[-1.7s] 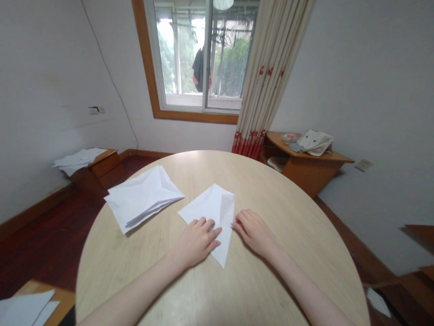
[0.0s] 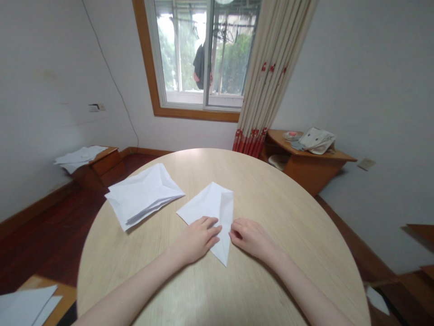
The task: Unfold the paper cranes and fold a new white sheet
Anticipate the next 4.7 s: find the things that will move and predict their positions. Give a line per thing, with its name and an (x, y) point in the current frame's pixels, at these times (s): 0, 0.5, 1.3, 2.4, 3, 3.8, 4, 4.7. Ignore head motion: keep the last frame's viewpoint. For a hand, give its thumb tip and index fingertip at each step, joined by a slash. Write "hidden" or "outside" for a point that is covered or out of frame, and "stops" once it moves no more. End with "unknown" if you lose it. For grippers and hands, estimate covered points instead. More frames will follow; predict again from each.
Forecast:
left hand: (219, 238)/(224, 230) (218, 238)/(223, 230) (216, 236)/(223, 231) (217, 235)/(222, 232) (219, 242)/(219, 225) (219, 243)/(219, 229) (221, 247)/(223, 230) unknown
right hand: (233, 231)/(236, 240) (234, 243)/(236, 251) (234, 263)/(239, 265) (229, 245)/(236, 254) (233, 227)/(228, 224) (235, 228)/(220, 216) (240, 227)/(228, 227) (239, 233)/(230, 234)

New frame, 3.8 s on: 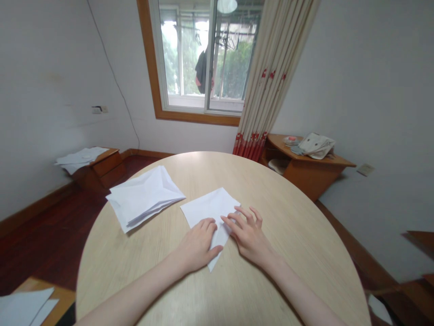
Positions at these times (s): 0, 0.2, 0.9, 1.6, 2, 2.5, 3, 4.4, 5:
creased white square paper sheet: (216, 218) (217, 218) (217, 220) (212, 220) (212, 220) (210, 228) (209, 238) (205, 267) (205, 269)
right hand: (235, 232)/(221, 219) (240, 231)/(228, 231) (240, 237)/(230, 238) (238, 230)/(238, 237) (238, 226)/(241, 236) (237, 228)/(237, 235) (235, 234)/(235, 238) (233, 242)/(233, 242) (234, 242)/(233, 244)

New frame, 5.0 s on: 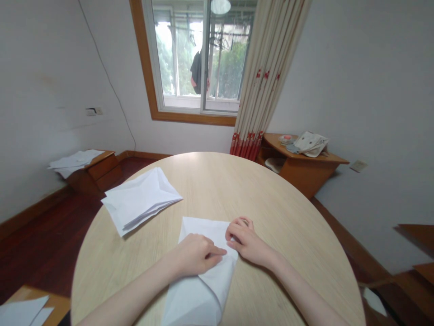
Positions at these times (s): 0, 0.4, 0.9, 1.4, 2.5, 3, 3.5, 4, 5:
left hand: (219, 258)/(227, 256) (220, 256)/(225, 253) (221, 255)/(224, 254) (221, 255)/(223, 255) (223, 254)/(221, 258) (224, 254)/(222, 257) (224, 254)/(222, 257) (222, 254)/(223, 255) (215, 249)/(218, 254)
right hand: (232, 242)/(230, 244) (231, 239)/(229, 241) (232, 237)/(230, 236) (240, 252)/(246, 261) (239, 233)/(245, 241) (240, 225)/(244, 234) (240, 220)/(243, 229) (241, 220)/(242, 229) (234, 249)/(225, 241)

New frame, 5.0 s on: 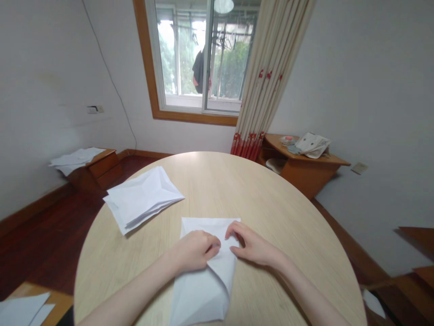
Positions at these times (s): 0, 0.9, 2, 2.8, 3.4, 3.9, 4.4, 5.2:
creased white square paper sheet: (206, 266) (204, 267) (217, 257) (220, 245) (223, 237) (223, 235) (223, 232) (223, 224)
left hand: (217, 249)/(220, 254) (219, 254)/(219, 245) (222, 254)/(218, 240) (220, 250)/(220, 232) (217, 291)/(227, 237) (201, 277)/(227, 247) (207, 254)/(214, 257) (210, 219)/(211, 224)
right hand: (236, 249)/(227, 241) (236, 249)/(225, 245) (250, 241)/(243, 247) (231, 233)/(226, 225) (233, 227)/(227, 221) (233, 227)/(225, 224) (232, 228)/(225, 230) (248, 214)/(230, 230)

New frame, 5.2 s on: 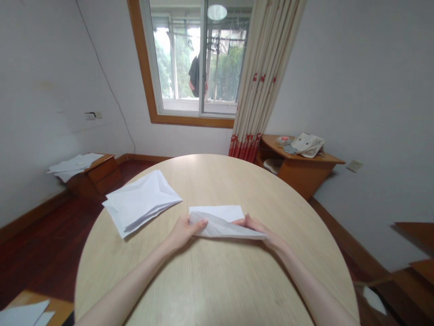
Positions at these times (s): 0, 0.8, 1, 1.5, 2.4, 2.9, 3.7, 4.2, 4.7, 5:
left hand: (207, 220)/(209, 224) (197, 212)/(194, 216) (197, 211)/(190, 207) (205, 219)/(192, 201) (216, 234)/(211, 215) (217, 236)/(210, 215) (217, 237)/(211, 215) (210, 242)/(208, 215) (198, 243)/(199, 213) (193, 246)/(196, 212)
right hand: (244, 214)/(227, 230) (233, 221)/(230, 219) (232, 221)/(231, 219) (233, 223)/(235, 210) (226, 228)/(225, 206) (220, 235)/(220, 216) (221, 236)/(219, 217) (229, 234)/(223, 217) (235, 234)/(235, 211) (241, 234)/(242, 209)

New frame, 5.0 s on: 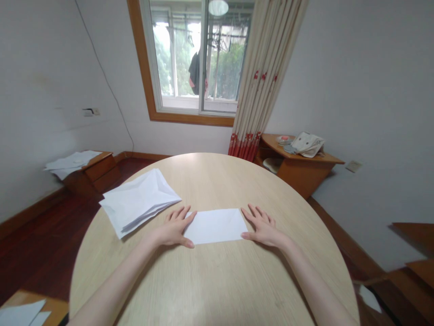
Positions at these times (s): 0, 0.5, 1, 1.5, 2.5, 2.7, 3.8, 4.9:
creased white square paper sheet: (216, 225) (215, 225) (215, 226) (217, 222) (221, 223) (225, 227) (219, 229) (218, 231)
left hand: (192, 247)/(195, 212) (190, 247)/(192, 208) (190, 251)/(195, 212) (192, 243)/(200, 207) (205, 223)/(210, 229) (207, 227)/(213, 235) (223, 257)/(219, 239) (222, 282)/(218, 233)
right hand: (240, 235)/(241, 209) (242, 235)/(241, 210) (240, 235)/(240, 211) (240, 218)/(238, 203) (246, 228)/(235, 224) (238, 230)/(228, 229) (226, 236)/(218, 221) (225, 242)/(216, 226)

